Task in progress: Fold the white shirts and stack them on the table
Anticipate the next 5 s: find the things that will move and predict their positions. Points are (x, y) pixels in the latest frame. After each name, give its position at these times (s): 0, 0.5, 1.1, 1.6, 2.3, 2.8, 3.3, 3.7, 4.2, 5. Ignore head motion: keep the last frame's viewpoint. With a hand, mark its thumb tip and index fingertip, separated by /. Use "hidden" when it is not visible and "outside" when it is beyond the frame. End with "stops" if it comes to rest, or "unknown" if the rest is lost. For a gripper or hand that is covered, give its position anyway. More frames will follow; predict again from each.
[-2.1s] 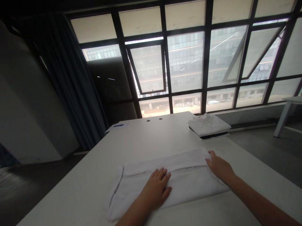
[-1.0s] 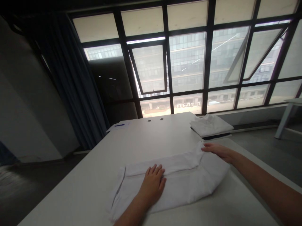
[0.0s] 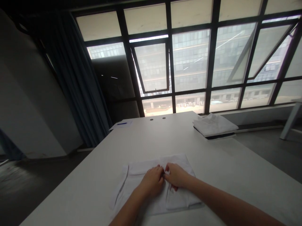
white collared shirt: (157, 187) (162, 187) (163, 186) (162, 187) (161, 186) (161, 186) (159, 184) (153, 172) stops
left hand: (162, 177)/(165, 176) (162, 158)/(161, 158) (165, 157)/(163, 158) (163, 160)/(161, 160) (161, 161)/(160, 158) (159, 158)/(160, 159) (182, 181)/(178, 165) (172, 164)/(169, 156) (181, 183)/(181, 179) (168, 183)/(169, 187)
right hand: (165, 176)/(165, 172) (186, 150)/(185, 151) (182, 151)/(182, 153) (181, 152)/(181, 154) (183, 153)/(184, 154) (185, 152)/(185, 154) (184, 155)/(184, 156) (189, 150)/(189, 154) (190, 178)/(188, 172) (196, 178)/(188, 175)

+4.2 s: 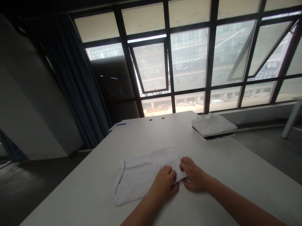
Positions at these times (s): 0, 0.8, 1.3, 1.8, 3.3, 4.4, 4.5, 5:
white collared shirt: (149, 175) (150, 174) (151, 174) (155, 180) (157, 182) (146, 182) (144, 180) (144, 179)
left hand: (177, 185)/(177, 181) (164, 185)/(164, 189) (161, 193)/(161, 196) (162, 182)/(160, 188) (156, 177)/(161, 171) (170, 195)/(165, 170) (169, 187)/(164, 167) (165, 181)/(162, 166)
right hand: (186, 180)/(183, 173) (192, 180)/(184, 177) (192, 182)/(189, 183) (187, 186)/(195, 192) (187, 183)/(178, 167) (182, 182)/(178, 173) (181, 190)/(178, 188) (183, 202)/(185, 202)

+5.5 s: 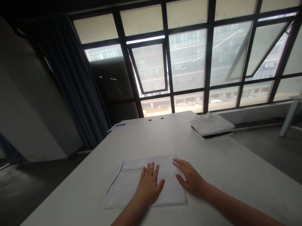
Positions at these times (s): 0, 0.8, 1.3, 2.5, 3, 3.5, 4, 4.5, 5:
white collared shirt: (146, 180) (150, 184) (165, 177) (172, 174) (172, 171) (173, 168) (174, 172) (177, 189) (174, 181)
left hand: (164, 181)/(159, 166) (163, 182)/(160, 165) (147, 174)/(151, 168) (152, 200)/(157, 194) (154, 203)/(162, 191) (157, 182)/(160, 183) (158, 198)/(161, 196) (156, 193)/(156, 195) (155, 163)/(156, 165)
right hand: (178, 178)/(172, 166) (177, 206)/(165, 182) (191, 157)/(189, 151) (191, 216)/(189, 197) (194, 201)/(185, 194) (197, 191)/(189, 184) (200, 188)/(197, 187) (203, 185)/(197, 180) (184, 161)/(182, 159)

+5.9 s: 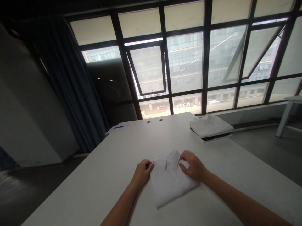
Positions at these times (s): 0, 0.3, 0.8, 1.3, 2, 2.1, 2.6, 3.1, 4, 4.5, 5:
white collared shirt: (173, 179) (168, 176) (164, 155) (165, 155) (165, 158) (165, 158) (164, 158) (167, 158) (162, 159) (161, 157) (159, 156)
left hand: (153, 164)/(152, 167) (150, 164)/(149, 167) (151, 163)/(150, 168) (153, 163)/(151, 168) (152, 168)/(150, 174) (152, 169)/(149, 175) (158, 175)/(157, 174) (151, 169)/(153, 172) (146, 168)/(149, 160) (171, 176)/(170, 173) (157, 171)/(160, 169)
right hand: (180, 164)/(180, 162) (171, 198)/(169, 193) (175, 170)/(176, 168) (178, 167)/(177, 166) (180, 169)/(180, 172) (180, 170)/(180, 173) (180, 170)/(181, 173) (178, 178)/(178, 182) (181, 173)/(178, 171) (183, 165)/(177, 155) (179, 166)/(176, 164)

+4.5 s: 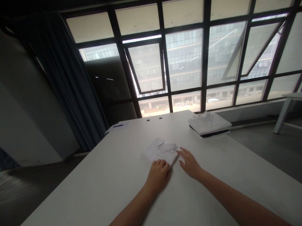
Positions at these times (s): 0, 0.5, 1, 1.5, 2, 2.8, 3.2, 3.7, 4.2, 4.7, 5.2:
white collared shirt: (160, 154) (159, 152) (158, 151) (159, 153) (162, 154) (164, 156) (162, 157) (161, 159) (164, 161) (167, 171) (181, 191)
left hand: (170, 171)/(170, 169) (157, 167)/(159, 165) (153, 168)/(161, 163) (151, 169)/(155, 161) (157, 174)/(161, 166) (155, 177)/(156, 175) (159, 177)/(158, 179) (164, 176)/(165, 161) (167, 182)/(169, 166) (171, 188)/(173, 173) (166, 171)/(169, 171)
right hand: (182, 161)/(177, 152) (179, 162)/(175, 160) (177, 164)/(173, 159) (176, 161)/(177, 164) (178, 156)/(180, 160) (179, 156)/(182, 159) (180, 156)/(182, 160) (179, 158)/(181, 161) (179, 159)/(181, 160) (185, 155)/(182, 155) (174, 162)/(175, 163)

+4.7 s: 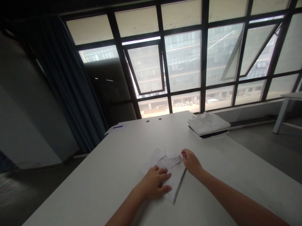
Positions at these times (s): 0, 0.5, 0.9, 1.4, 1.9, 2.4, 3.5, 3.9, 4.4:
white collared shirt: (166, 172) (180, 192) (180, 194) (185, 200) stops
left hand: (170, 189)/(172, 173) (165, 172)/(168, 172) (162, 171)/(161, 164) (165, 170)/(162, 171) (160, 177)/(169, 164) (167, 184)/(172, 182) (165, 168)/(168, 166) (166, 171)/(168, 171) (160, 177)/(160, 176)
right hand: (184, 155)/(181, 156) (174, 163)/(175, 164) (173, 169)/(173, 170) (168, 169)/(170, 171) (175, 163)/(179, 168) (181, 183)/(180, 183) (187, 164)/(188, 166) (188, 163)/(186, 161) (199, 170)/(197, 169)

